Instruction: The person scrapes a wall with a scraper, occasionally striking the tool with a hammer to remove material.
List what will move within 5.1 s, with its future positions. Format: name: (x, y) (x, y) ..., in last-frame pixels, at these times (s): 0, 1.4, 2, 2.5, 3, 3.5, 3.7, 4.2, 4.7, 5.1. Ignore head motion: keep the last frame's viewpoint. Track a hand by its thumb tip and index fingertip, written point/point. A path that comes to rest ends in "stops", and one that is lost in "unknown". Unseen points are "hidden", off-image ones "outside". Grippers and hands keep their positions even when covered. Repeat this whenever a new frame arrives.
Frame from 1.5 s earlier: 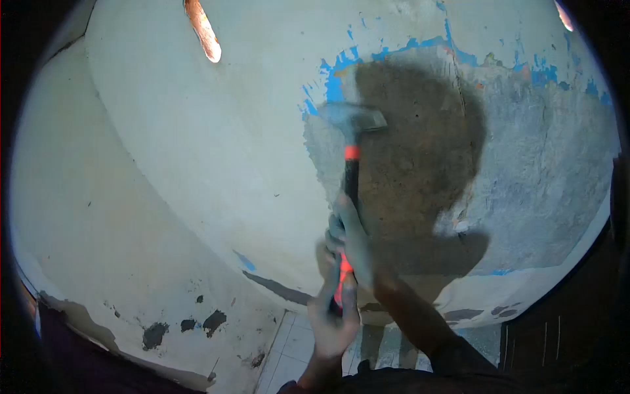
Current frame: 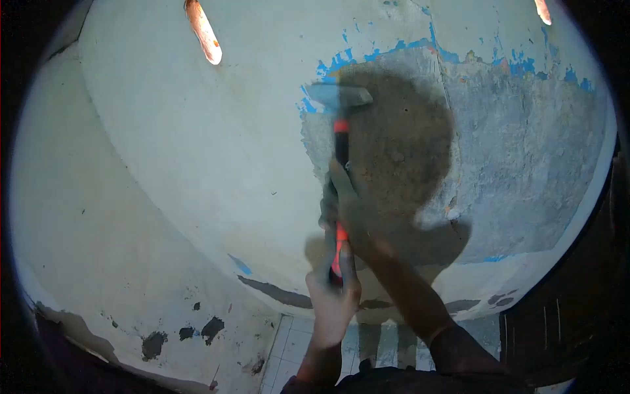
wall scraper with red and black handle: (342, 177) (321, 173) (327, 206) (336, 212) (328, 197) (319, 209) (315, 212) (310, 217) (314, 214) (308, 184)
left hand: (346, 246)/(327, 223) (335, 238)/(323, 208) (341, 274)/(329, 249) (339, 271)/(328, 246) (329, 262)/(321, 238) (316, 273)/(308, 249) (310, 272)/(307, 254) (307, 273)/(298, 250) (311, 268)/(300, 247) (300, 244)/(292, 219)
right hand: (331, 161)/(331, 184) (312, 147)/(314, 169) (316, 200)/(321, 218) (326, 198)/(327, 221) (319, 183)/(317, 207) (309, 196)/(308, 218) (309, 204)/(307, 222) (306, 207)/(302, 225) (308, 205)/(304, 223) (301, 177)/(297, 197)

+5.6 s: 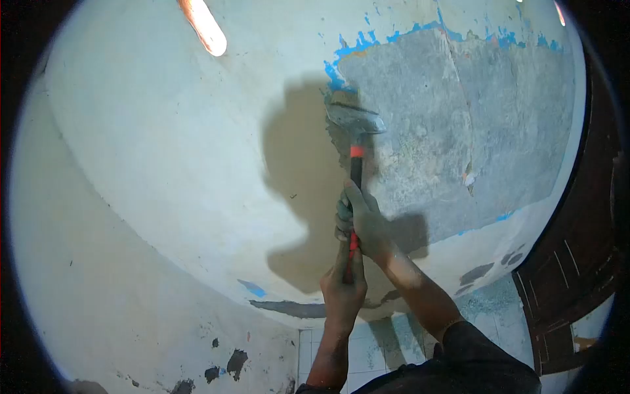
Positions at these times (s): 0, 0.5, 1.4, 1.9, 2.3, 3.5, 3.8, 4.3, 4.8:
wall scraper with red and black handle: (355, 193) (359, 184) (372, 166) (381, 179) (380, 163) (391, 168) (396, 169) (398, 175) (394, 177)
left hand: (357, 258)/(346, 236) (363, 247)/(352, 227) (375, 239)/(361, 216) (390, 243)/(376, 217) (397, 233)/(379, 212) (417, 234)/(395, 223) (420, 236)/(397, 223) (421, 240)/(394, 224) (414, 243)/(389, 227)
right hand: (348, 181)/(348, 202) (351, 174)/(352, 195) (364, 159)/(366, 181) (369, 171)/(375, 194) (369, 158)/(377, 180) (377, 157)/(385, 180) (386, 159)/(389, 176) (393, 141)/(386, 168) (387, 143)/(385, 172)

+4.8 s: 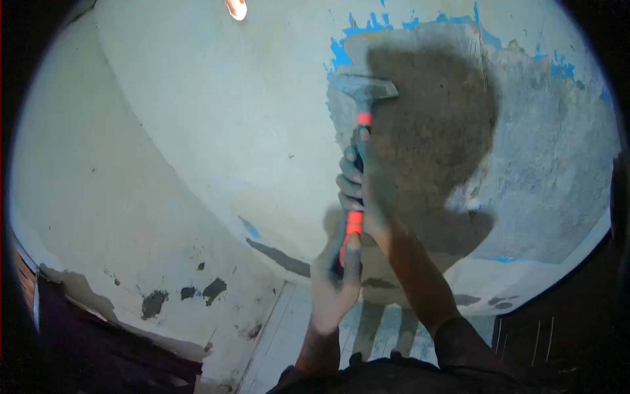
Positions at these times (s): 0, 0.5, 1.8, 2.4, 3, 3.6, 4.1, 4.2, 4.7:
wall scraper with red and black handle: (360, 169) (362, 164) (341, 120) (361, 193) (372, 251) (393, 276) (410, 239) (411, 246) (405, 198)
left hand: (353, 241)/(343, 215) (358, 232)/(354, 208) (339, 201)/(335, 178) (353, 247)/(361, 244) (371, 275)/(379, 291) (392, 297)/(392, 307) (408, 275)/(410, 285) (407, 286)/(408, 288) (406, 160)/(411, 165)
right hand: (363, 133)/(353, 161) (364, 128)/(354, 156) (342, 87)/(335, 114) (363, 168)/(358, 192) (372, 235)/(367, 247) (394, 258)/(389, 270) (408, 242)/(400, 250) (411, 248)/(402, 256) (408, 232)/(402, 232)

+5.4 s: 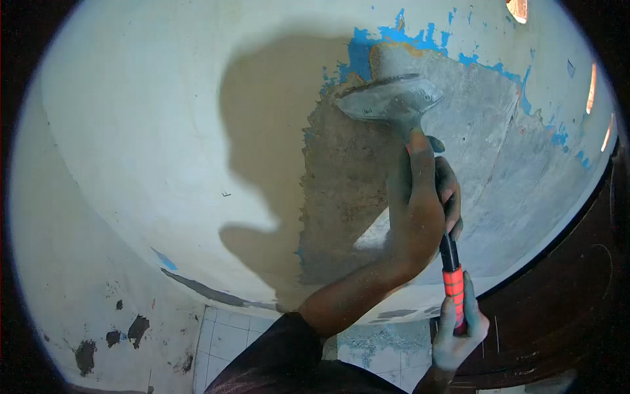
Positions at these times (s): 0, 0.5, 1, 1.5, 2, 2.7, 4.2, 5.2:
wall scraper with red and black handle: (439, 212) (442, 211) (449, 210) (451, 192) (461, 202) (446, 190) (441, 190) (441, 213)
left hand: (415, 138)/(442, 187) (411, 130)/(443, 177) (396, 123)/(444, 187) (379, 109)/(435, 163) (394, 116)/(438, 141) (387, 103)/(434, 153) (395, 101)/(436, 165) (416, 116)/(440, 178)
right hand: (446, 303)/(465, 275) (455, 301)/(474, 274) (471, 300)/(492, 270) (472, 299)/(491, 264) (488, 301)/(510, 268) (466, 292)/(484, 260) (446, 292)/(469, 265) (435, 311)/(462, 284)

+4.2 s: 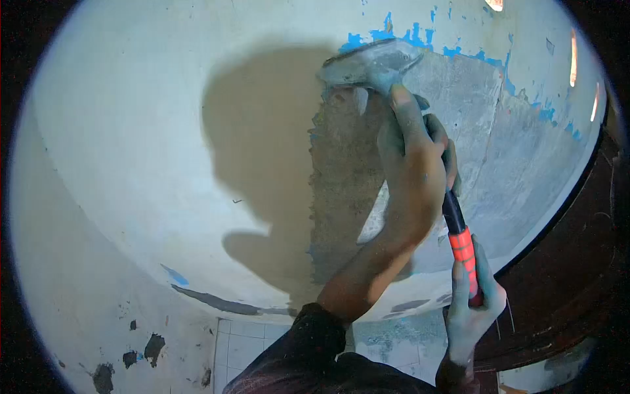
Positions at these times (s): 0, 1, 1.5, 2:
wall scraper with red and black handle: (440, 172) (442, 193) (441, 194) (431, 188)
left hand: (390, 97)/(433, 150) (411, 108)/(438, 162) (412, 105)/(438, 157) (411, 98)/(433, 148)
right hand: (457, 268)/(474, 240) (449, 287)/(470, 259) (449, 283)/(473, 255) (441, 284)/(461, 257)

